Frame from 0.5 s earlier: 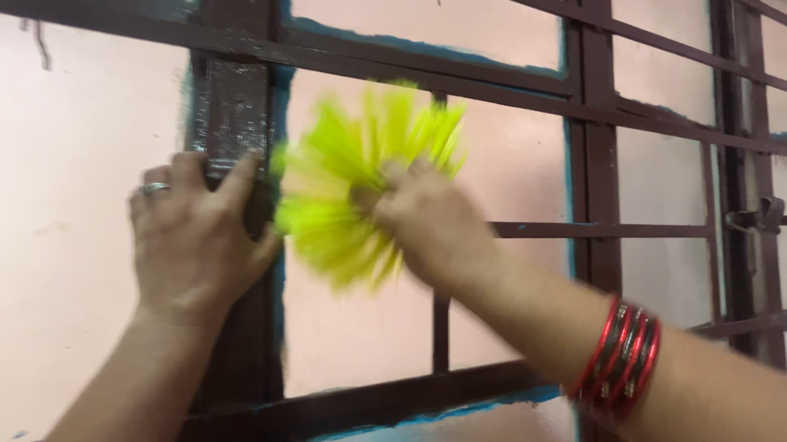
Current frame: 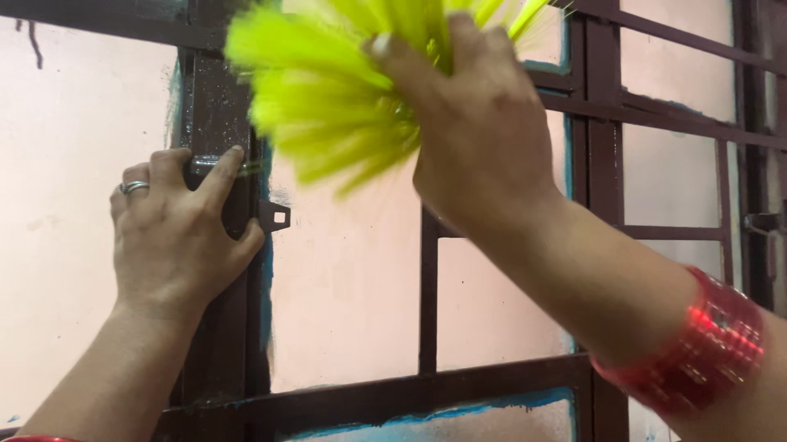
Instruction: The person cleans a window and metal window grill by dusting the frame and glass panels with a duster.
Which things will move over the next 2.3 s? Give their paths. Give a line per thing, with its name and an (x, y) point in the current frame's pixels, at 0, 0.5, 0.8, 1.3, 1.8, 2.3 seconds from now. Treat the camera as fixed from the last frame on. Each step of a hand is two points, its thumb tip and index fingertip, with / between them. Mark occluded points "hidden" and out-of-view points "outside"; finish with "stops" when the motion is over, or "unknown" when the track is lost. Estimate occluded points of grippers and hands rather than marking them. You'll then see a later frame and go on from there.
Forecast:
neon yellow-green bristle duster: (369, 76) (339, 221) (326, 290) (337, 173) (322, 331) (358, 82)
left hand: (253, 232)/(230, 158) (258, 229)/(236, 160) (226, 248)/(233, 153) (242, 232)/(217, 160) (231, 229)/(210, 158) (231, 232)/(210, 163)
right hand: (420, 112)/(371, 62) (348, 248)/(331, 227) (401, 299)/(346, 265) (353, 206)/(332, 186) (369, 350)/(318, 331) (412, 161)/(354, 104)

